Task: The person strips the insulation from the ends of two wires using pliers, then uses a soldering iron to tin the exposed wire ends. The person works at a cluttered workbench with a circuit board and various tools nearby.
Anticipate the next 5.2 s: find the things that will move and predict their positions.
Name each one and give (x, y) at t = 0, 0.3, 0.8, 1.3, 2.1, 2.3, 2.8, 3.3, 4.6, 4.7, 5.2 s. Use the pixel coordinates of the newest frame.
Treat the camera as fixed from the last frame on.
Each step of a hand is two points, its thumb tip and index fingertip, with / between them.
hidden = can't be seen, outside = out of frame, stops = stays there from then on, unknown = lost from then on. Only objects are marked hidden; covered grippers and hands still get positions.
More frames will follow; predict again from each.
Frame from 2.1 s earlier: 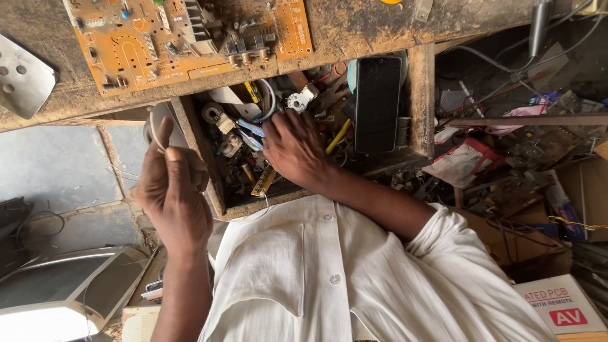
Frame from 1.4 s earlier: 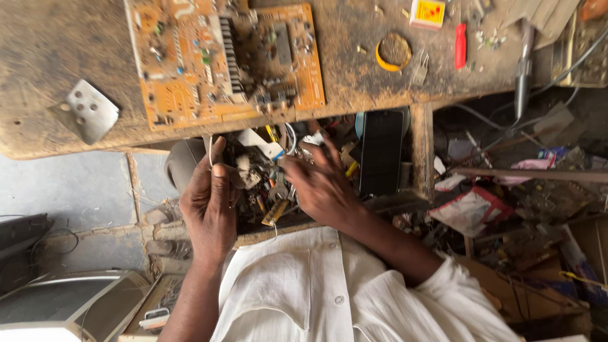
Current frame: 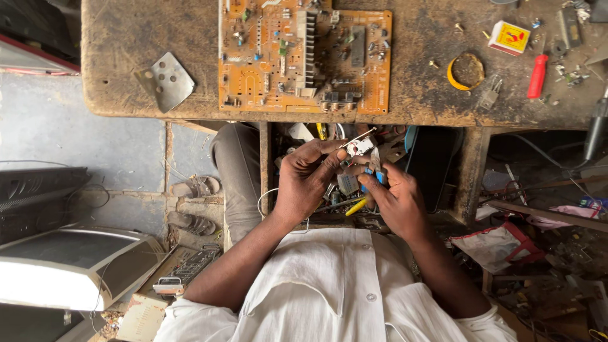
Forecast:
white insulated wire: (350, 143) (355, 142) (362, 153) (372, 129) (379, 148) (379, 150) (380, 153) (382, 155) (380, 157) (381, 156) (377, 153)
blue-handled pliers: (374, 167) (376, 168) (389, 166) (401, 150) (380, 166) (381, 170) stops
left hand: (342, 156)/(349, 146) (346, 156)/(351, 146) (351, 163)/(356, 159) (361, 141)/(365, 140) (366, 161)/(371, 145) (366, 162)/(371, 147) (367, 163)/(371, 149) (367, 166)/(371, 152) (370, 175)/(367, 158) (369, 174)/(367, 158) (364, 172)/(366, 157)
right hand: (363, 176)/(358, 161) (364, 176)/(359, 160) (373, 170)/(375, 160) (377, 156)/(378, 141) (368, 163)/(378, 147) (367, 164)/(376, 145) (368, 166)/(373, 144) (363, 169)/(370, 161) (382, 173)/(378, 155) (382, 173)/(379, 153) (370, 171)/(371, 154)

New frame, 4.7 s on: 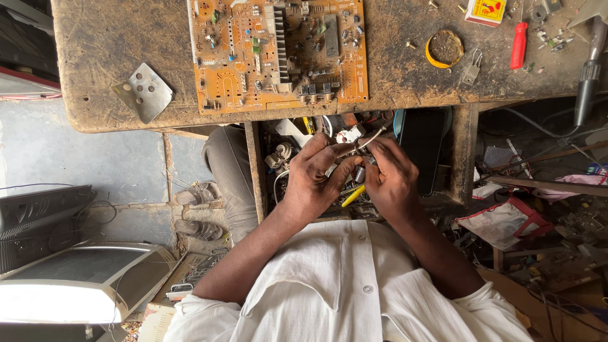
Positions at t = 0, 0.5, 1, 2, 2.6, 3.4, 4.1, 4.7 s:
white insulated wire: (367, 143) (363, 140) (366, 148) (330, 141) (323, 137) (342, 148) (331, 144) (334, 146)
blue-handled pliers: (368, 157) (367, 159) (366, 164) (361, 174) (356, 164) (366, 156) (380, 156) (374, 152)
left hand: (357, 163)/(353, 146) (352, 160)/(352, 145) (358, 173)/(354, 150) (335, 148)/(335, 152) (327, 146)/(330, 120) (341, 157)/(343, 145) (332, 151)/(334, 127) (337, 156)/(338, 128)
right hand: (372, 160)/(366, 139) (359, 159)/(359, 141) (356, 164)/(362, 147) (357, 160)/(346, 159) (345, 176)/(342, 159) (345, 167)/(345, 155) (370, 161)/(373, 137) (373, 153)/(369, 141)

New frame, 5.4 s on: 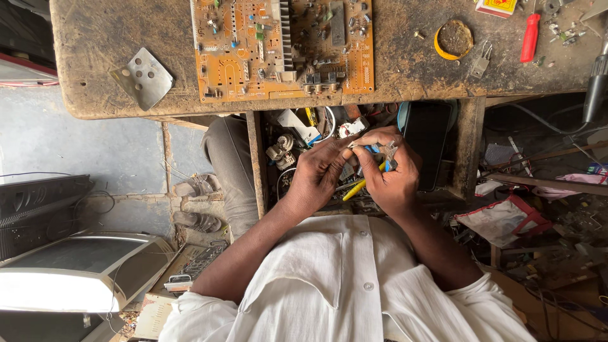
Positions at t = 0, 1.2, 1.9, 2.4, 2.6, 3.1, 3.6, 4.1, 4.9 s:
white insulated wire: (351, 145) (348, 143) (346, 147) (316, 149) (327, 136) (333, 134) (340, 137) (348, 142) (351, 144)
blue-handled pliers: (387, 153) (360, 153) (361, 155) (414, 138) (378, 158) (367, 162) (371, 150) (357, 150) (358, 150)
left hand: (349, 154)/(355, 138) (347, 153)/(352, 147) (360, 169)/(353, 145) (338, 147)/(312, 154) (334, 141)/(330, 134) (332, 142)/(334, 137) (337, 145)/(339, 142) (346, 150)/(349, 140) (346, 151)/(347, 141)
right hand: (356, 146)/(366, 139) (358, 151)/(360, 137) (360, 161)/(360, 143) (392, 138)/(395, 133) (374, 148)/(367, 138) (355, 170)/(352, 153) (362, 153)/(362, 138) (357, 155)/(357, 132) (358, 155)/(358, 135)

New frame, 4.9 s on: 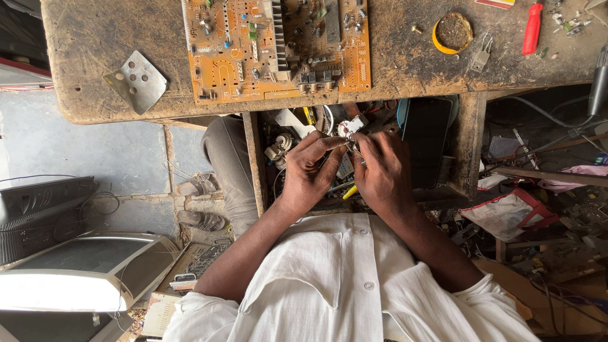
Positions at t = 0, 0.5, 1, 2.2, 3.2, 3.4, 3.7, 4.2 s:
white insulated wire: (348, 143) (348, 145) (336, 158) (321, 138) (333, 130) stops
round yellow flux tin: (452, 33) (452, 33) (452, 33) (452, 33) (348, 137) stops
left hand: (343, 150)/(344, 141) (345, 154)/(347, 141) (348, 168)/(328, 163) (323, 147)/(324, 134) (336, 139)/(332, 134) (334, 138)/(331, 133) (334, 137)/(333, 135) (335, 138)/(333, 138)
right hand: (356, 154)/(355, 134) (357, 155)/(359, 143) (353, 164)/(354, 150) (427, 55)/(471, 28) (341, 151)/(360, 120) stops

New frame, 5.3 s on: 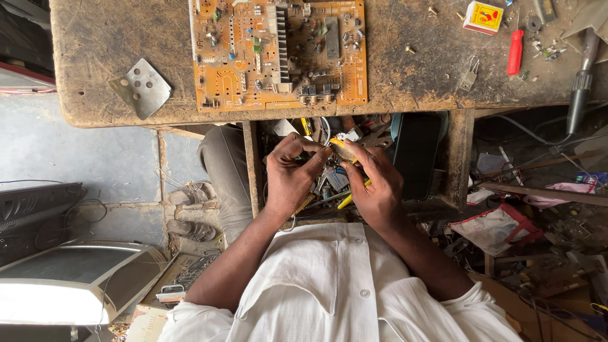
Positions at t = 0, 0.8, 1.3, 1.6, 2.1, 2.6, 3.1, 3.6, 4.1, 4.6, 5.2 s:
white insulated wire: (328, 144) (322, 146) (300, 164) (302, 163) (303, 163) (303, 162) (307, 161) (339, 135) (379, 115) (450, 91) (433, 109)
round yellow flux tin: (344, 150) (395, 117) (433, 60) stops
soldering iron: (580, 84) (580, 84) (580, 84) (578, 82) (602, 100) outside outside outside outside (581, 172) (534, 171)
small gray component with metal legs: (468, 76) (468, 76) (468, 76) (468, 76) (468, 76) (468, 76) (468, 76) (468, 76) (467, 82) (466, 89) (435, 109)
left hand: (329, 152)/(326, 152) (323, 154)/(319, 154) (305, 155)/(304, 153) (306, 159)/(305, 156) (308, 157)/(306, 154) (306, 160)/(306, 154) (307, 157)/(310, 151) (438, 136)/(420, 114) (456, 91)/(461, 78) (464, 101)/(456, 88) (448, 119)/(439, 112)
right hand: (343, 163)/(349, 141) (381, 131)/(417, 104) (498, 86)/(545, 70) (560, 106)/(596, 98) outside outside outside outside outside (606, 208)/(607, 199) (560, 201)/(575, 192)

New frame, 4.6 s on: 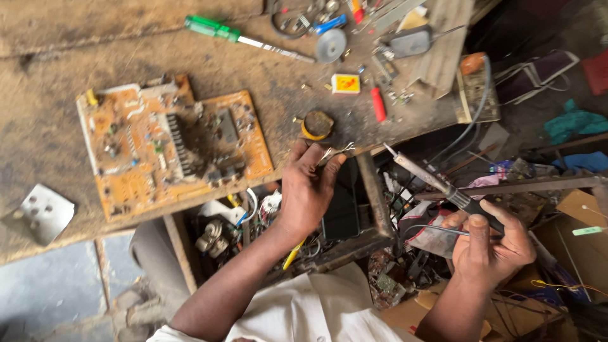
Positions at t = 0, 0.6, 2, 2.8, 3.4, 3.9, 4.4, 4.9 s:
white insulated wire: (328, 155) (319, 172) (321, 174) (320, 172) (302, 149) (331, 194) (349, 200) (359, 200)
soldering iron: (450, 191) (415, 202) (407, 201) (408, 203) (432, 195) (406, 192) (359, 186) (364, 185)
small gray component with metal legs: (340, 150) (322, 171) (321, 170) (320, 172) (305, 158) (294, 147) stops
left hand: (341, 160)/(331, 151) (333, 178)/(325, 174) (331, 180)/(323, 170) (330, 180)/(323, 171) (305, 156)/(297, 157) (361, 199)/(360, 197) (375, 201)/(377, 209) (384, 204)/(383, 207)
right hand: (477, 217)/(477, 208) (444, 220)/(451, 210) (424, 215)/(434, 216) (427, 217)/(438, 218) (450, 216)/(459, 214) (425, 215)/(441, 205) (378, 218)/(386, 212) (385, 217)/(383, 218)

